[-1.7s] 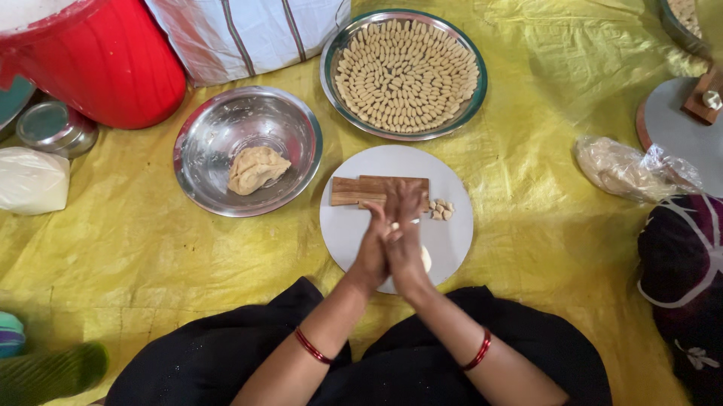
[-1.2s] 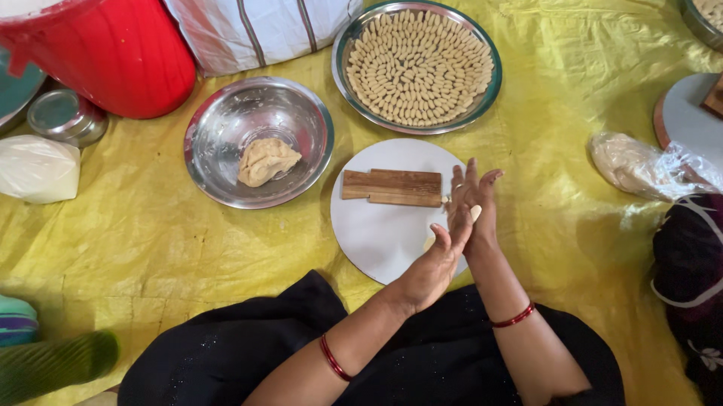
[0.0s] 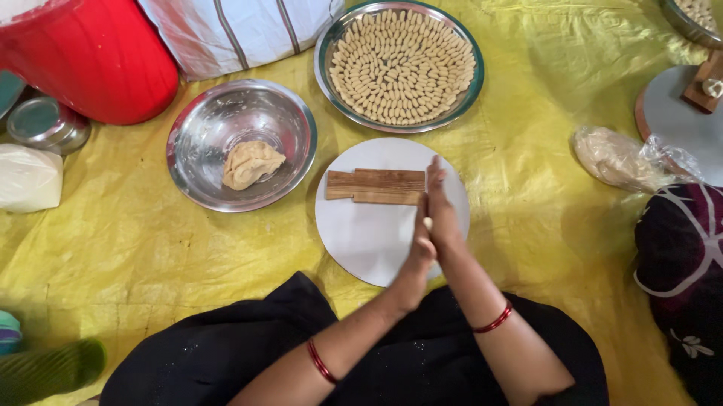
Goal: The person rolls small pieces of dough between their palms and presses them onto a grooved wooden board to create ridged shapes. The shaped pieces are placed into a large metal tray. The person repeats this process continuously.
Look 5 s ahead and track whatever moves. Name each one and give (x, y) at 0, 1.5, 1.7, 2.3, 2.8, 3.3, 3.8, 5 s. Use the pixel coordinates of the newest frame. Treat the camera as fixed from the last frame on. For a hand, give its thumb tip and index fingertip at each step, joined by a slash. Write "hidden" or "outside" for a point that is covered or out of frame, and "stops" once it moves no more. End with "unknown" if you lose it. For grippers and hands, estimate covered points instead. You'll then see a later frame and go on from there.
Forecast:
roll of pale dough: (427, 226) (355, 242) (358, 244) (351, 234) (356, 227) (353, 235) stops
left hand: (422, 237)/(421, 194) (394, 212)/(388, 224) (393, 216)/(391, 224) (371, 217)/(368, 219) (375, 197)/(378, 203) (381, 209)/(375, 224) (386, 216)/(372, 231) (385, 222)/(376, 229)
right hand: (442, 176)/(436, 162) (390, 222)/(387, 210) (389, 218)/(389, 210) (409, 228)/(405, 223) (447, 190)/(457, 191) (379, 226)/(375, 204) (386, 227)/(383, 207) (390, 224)/(387, 222)

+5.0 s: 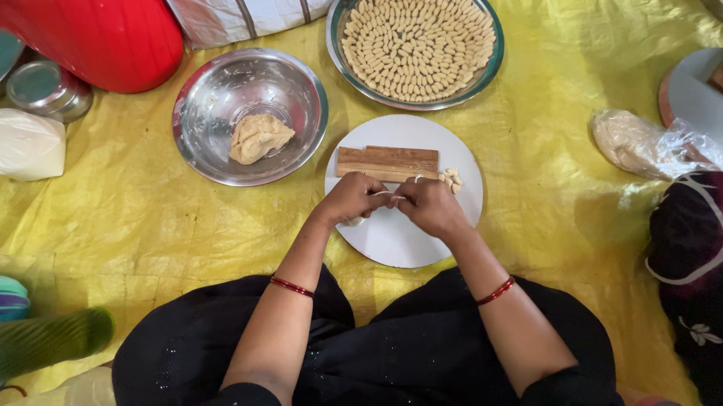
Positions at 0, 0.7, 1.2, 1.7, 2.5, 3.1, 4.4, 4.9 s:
roll of pale dough: (361, 215) (360, 189) (383, 180) (385, 189) (386, 189) (380, 183) (386, 192) (383, 199)
left hand: (395, 200)/(386, 207) (379, 164)/(375, 174) (391, 179)/(386, 192) (394, 192)/(396, 171) (394, 195)/(385, 208) (384, 185)/(384, 189) (391, 193)/(384, 207) (388, 199)/(378, 213)
right hand: (400, 202)/(397, 200) (462, 171)/(467, 176) (447, 162)/(456, 161) (395, 194)/(392, 183) (393, 195)/(401, 199) (486, 160)/(479, 162) (396, 198)/(391, 184) (393, 206)/(392, 202)

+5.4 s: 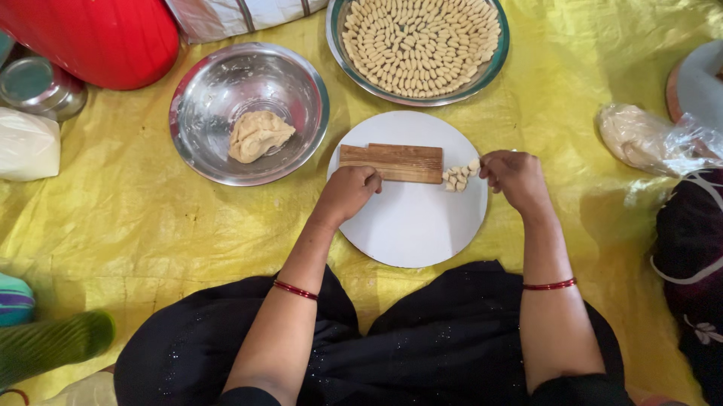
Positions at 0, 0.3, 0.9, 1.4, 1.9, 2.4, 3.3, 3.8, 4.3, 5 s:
roll of pale dough: (387, 189) (387, 184) (385, 192) (360, 216) (363, 211) (365, 207) (369, 215) (363, 217) (365, 221) (373, 201)
left hand: (380, 177)/(376, 191) (393, 181)/(391, 185) (397, 199)/(384, 153) (393, 189)/(392, 201) (385, 195)/(387, 201) (387, 179)/(390, 191) (399, 186)/(397, 152) (400, 192)/(393, 207) (401, 201)/(393, 215) (383, 156)/(383, 175)
right hand: (489, 160)/(481, 164) (466, 169)/(480, 171) (391, 202)/(389, 190) (398, 193)/(399, 189) (408, 201)/(410, 203) (475, 176)/(480, 174) (394, 201)/(394, 184) (401, 193)/(401, 184) (396, 205)/(406, 206) (463, 174)/(473, 175)

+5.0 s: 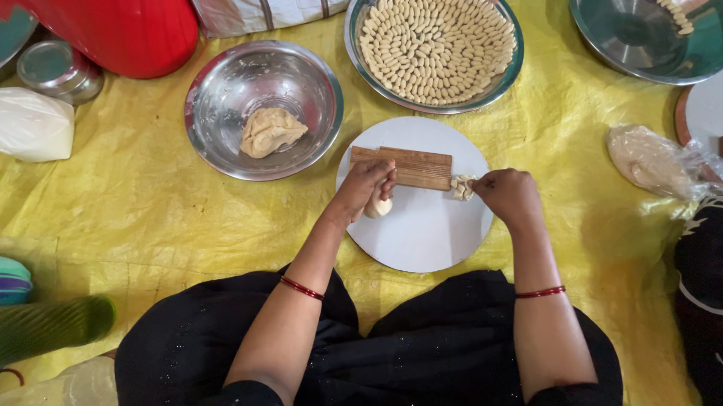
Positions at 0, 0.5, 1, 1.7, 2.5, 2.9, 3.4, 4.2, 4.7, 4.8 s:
roll of pale dough: (380, 205) (416, 199) (418, 181) (428, 197) (442, 209) (431, 230) (403, 185) (371, 153) (361, 148) (362, 153)
left hand: (392, 161)/(390, 180) (392, 162)/(406, 168) (440, 193)/(430, 168) (444, 236)/(425, 228) (447, 240)/(418, 237) (442, 261)/(439, 233) (416, 181)/(417, 192) (379, 137)/(380, 155) (375, 138)/(377, 148) (374, 139)/(378, 148)
right hand: (470, 183)/(480, 185) (421, 176)/(425, 164) (423, 176)/(421, 177) (413, 178)/(399, 189) (490, 147)/(469, 185) (471, 157)/(460, 199) (532, 245)/(555, 197) outside outside outside

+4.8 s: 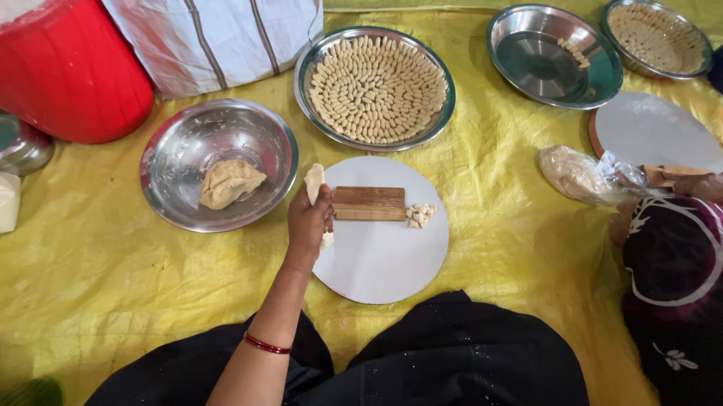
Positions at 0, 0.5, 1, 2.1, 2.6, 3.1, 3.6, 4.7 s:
roll of pale dough: (317, 197) (313, 196) (328, 191) (316, 207) (356, 226) (345, 237) (306, 241) (334, 229)
grooved wooden board: (361, 203) (361, 203) (361, 203) (384, 228) (377, 218) stops
left hand: (326, 183)/(332, 192) (321, 180)/(325, 196) (339, 195)/(330, 190) (324, 183)/(330, 192) (360, 198)/(368, 217) (322, 205)/(345, 176) (305, 208)/(313, 186) (307, 191)/(313, 145)
right hand: (631, 158)/(652, 129) (659, 138)/(678, 113) (547, 184)/(565, 156) (363, 253)/(347, 238) (368, 204)/(359, 196) (342, 228)/(355, 184) (304, 297)/(328, 216) (334, 299)/(346, 219)

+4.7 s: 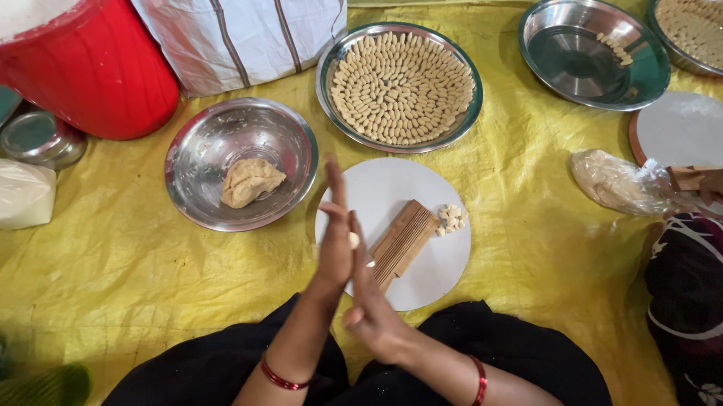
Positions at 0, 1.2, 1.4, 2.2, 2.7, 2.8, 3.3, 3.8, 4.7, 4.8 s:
roll of pale dough: (354, 240) (354, 241) (413, 232) (375, 216) (375, 228) (382, 224) (377, 237) (317, 209) (334, 221) (334, 221)
grooved wooden board: (399, 245) (399, 245) (399, 245) (399, 245) (399, 245) (399, 245) (399, 245) (399, 245) (384, 224) (386, 223)
left hand: (327, 201)/(335, 151) (321, 205)/(340, 163) (390, 230)/(409, 185) (375, 217)/(385, 184) (385, 225)/(390, 225) (380, 224)/(383, 229) (381, 233)/(371, 251) (364, 202)/(364, 197) (409, 250)/(393, 213) (412, 252)/(396, 214)
right hand: (351, 315)/(366, 228) (369, 318)/(367, 227) (448, 233)/(427, 169) (396, 220)/(394, 211) (383, 227)/(378, 216) (388, 226)/(386, 215) (379, 243)/(379, 236) (470, 200)/(475, 204) (516, 179)/(512, 177) (494, 183)/(487, 177)

